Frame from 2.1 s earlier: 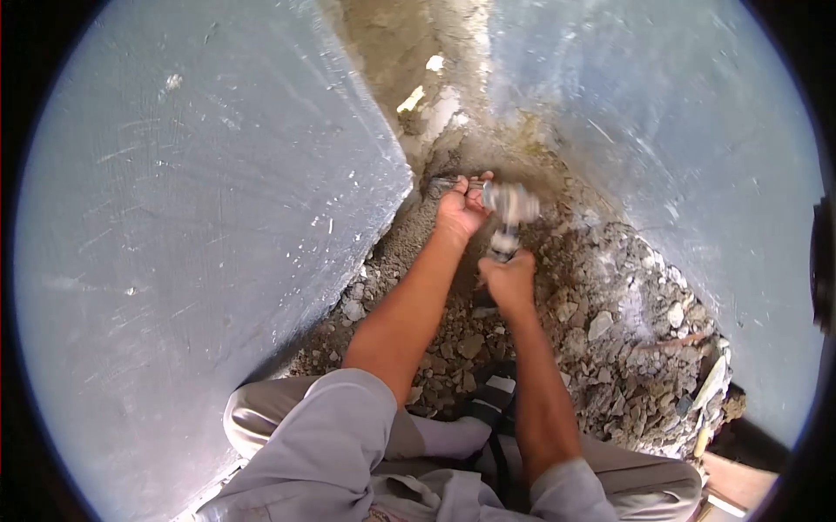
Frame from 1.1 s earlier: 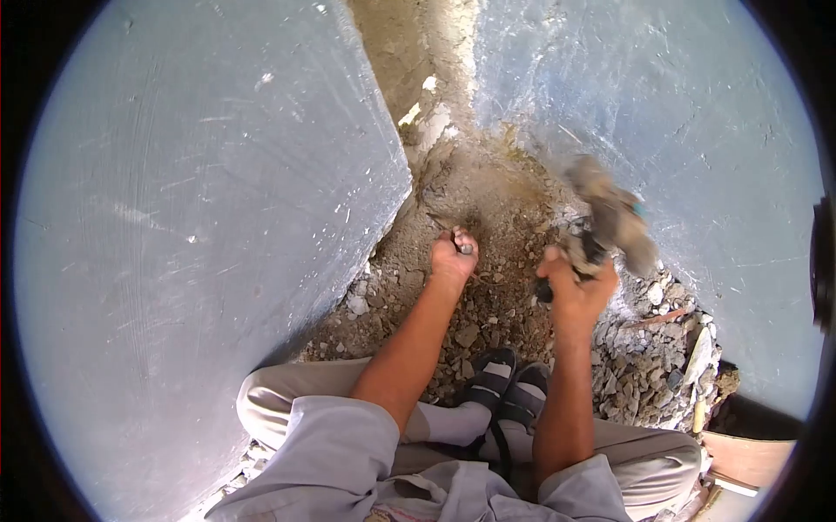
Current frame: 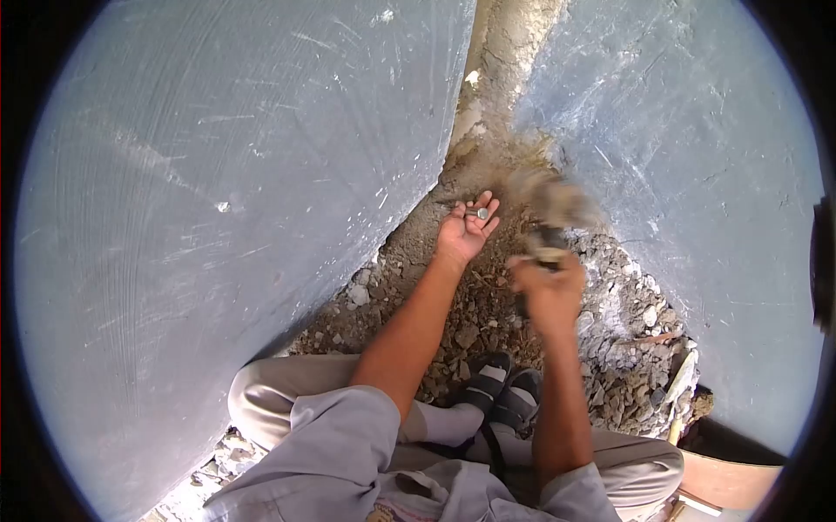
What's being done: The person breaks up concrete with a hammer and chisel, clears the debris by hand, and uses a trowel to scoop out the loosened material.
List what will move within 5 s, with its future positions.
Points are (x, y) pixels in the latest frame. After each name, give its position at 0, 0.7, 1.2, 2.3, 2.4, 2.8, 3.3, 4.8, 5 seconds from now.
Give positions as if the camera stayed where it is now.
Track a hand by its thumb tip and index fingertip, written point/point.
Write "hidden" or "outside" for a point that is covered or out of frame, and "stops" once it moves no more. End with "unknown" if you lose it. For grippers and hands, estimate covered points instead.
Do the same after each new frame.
hammer with wrapped black handle: (551, 235) (573, 233) (663, 301) (674, 300) (587, 300) (638, 239) (645, 276) (570, 313) (506, 266)
steel chisel: (465, 211) (476, 227) (459, 210) (456, 206) (455, 206) (457, 208) (479, 233) (457, 227) (459, 231)
left hand: (459, 203)/(471, 201) (467, 219)/(482, 221) (456, 203)/(462, 200) (451, 199)/(459, 200) (451, 197)/(459, 197) (455, 201)/(462, 200) (482, 225)/(489, 225) (451, 219)/(464, 220) (453, 220)/(465, 220)
right hand: (522, 259)/(529, 251) (542, 257)/(548, 250) (602, 260)/(602, 259) (611, 264)/(598, 247) (534, 254)/(536, 242) (580, 234)/(585, 232) (592, 276)/(603, 267) (512, 296)/(520, 295) (492, 290)/(497, 286)

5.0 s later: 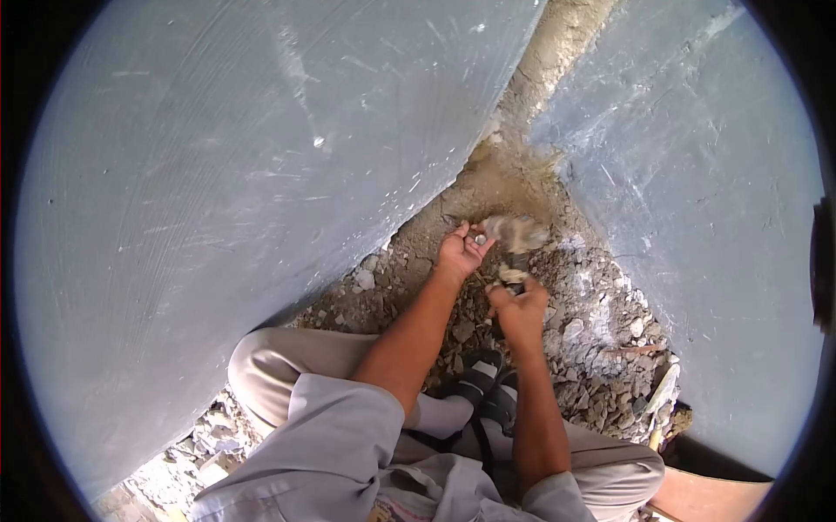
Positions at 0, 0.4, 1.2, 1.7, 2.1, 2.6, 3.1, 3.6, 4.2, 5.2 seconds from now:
hammer with wrapped black handle: (515, 261) (510, 262) (607, 233) (533, 247) (504, 272) (674, 340) (737, 293) (651, 240) (637, 247) (494, 276)
steel chisel: (466, 230) (468, 223) (471, 225) (471, 225) (470, 224) (471, 225) (471, 225) (471, 230) (470, 234) (449, 241)
left hand: (462, 219)/(474, 221) (466, 214)/(483, 217) (464, 216)/(475, 213) (467, 216)/(480, 216) (466, 221)/(483, 224) (465, 216)/(480, 222) (464, 216)/(481, 225) (467, 217)/(482, 226) (466, 222)/(479, 229) (452, 251)/(457, 246)
right hand: (500, 281)/(504, 278) (490, 280)/(497, 276) (581, 260)/(585, 251) (517, 276)/(525, 268) (481, 291)/(483, 287) (611, 273)/(602, 273) (687, 260)/(678, 251) (608, 253)/(614, 244) (587, 250)/(587, 253) (494, 301)/(501, 292)

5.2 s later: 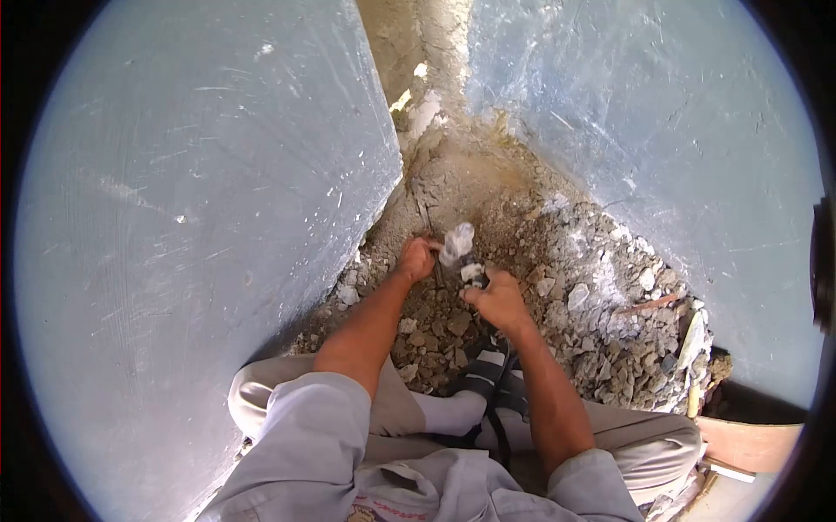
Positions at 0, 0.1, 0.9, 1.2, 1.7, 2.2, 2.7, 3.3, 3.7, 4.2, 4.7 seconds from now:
hammer with wrapped black handle: (468, 262) (483, 239) (535, 224) (559, 222) (671, 264) (607, 217) (529, 211) (562, 208) (479, 247) (555, 232) (658, 231)
steel chisel: (428, 235) (430, 230) (465, 237) (462, 246) (430, 214) (432, 214) (436, 219) (436, 223) (431, 221) (457, 241) (436, 215)
left hand: (434, 244)/(438, 237) (437, 247)/(435, 239) (473, 223)/(475, 225) (455, 230)/(463, 230) (421, 207)/(428, 204) (421, 205)/(431, 201) (427, 210)/(435, 207) (426, 214)/(434, 210) (426, 210)/(433, 207) (455, 234)/(461, 234) (431, 212)/(440, 206)
right hand: (471, 289)/(481, 277) (478, 270)/(487, 264) (522, 250)/(524, 251) (532, 240)/(543, 230) (581, 228)/(593, 220) (533, 233)/(543, 219) (503, 247)/(509, 237) (522, 233)/(522, 238) (464, 277)/(470, 271) (528, 249)/(536, 241) (603, 227)/(608, 221)

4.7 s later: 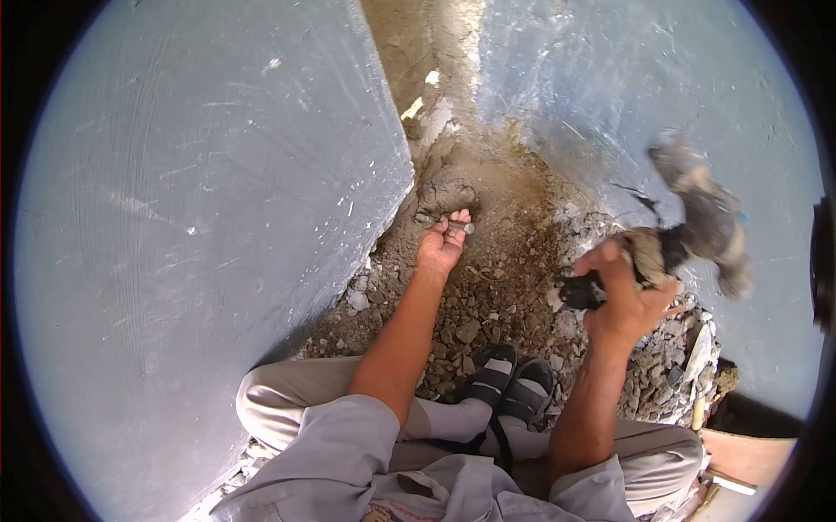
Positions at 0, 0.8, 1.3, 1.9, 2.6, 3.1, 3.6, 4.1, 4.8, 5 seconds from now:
hammer with wrapped black handle: (666, 248) (625, 318) (714, 316) (678, 324) (552, 283) (693, 320) (690, 246) (593, 210) (664, 239) (479, 261)
left hand: (442, 219)/(452, 214) (429, 216)/(439, 210) (430, 219)/(439, 213) (427, 212)/(433, 207) (430, 216)/(437, 212) (431, 216)/(436, 213) (432, 216)/(438, 215) (433, 219)/(443, 219) (437, 216)/(450, 220) (439, 219)/(452, 223)
right hand: (611, 244)/(617, 237) (520, 261)/(520, 256) (599, 248)/(592, 234) (567, 252)/(564, 236) (497, 263)/(497, 254) (568, 230)/(560, 226) (585, 235)/(592, 216) (555, 243)/(566, 222) (576, 230)/(579, 223) (481, 290)/(484, 284)

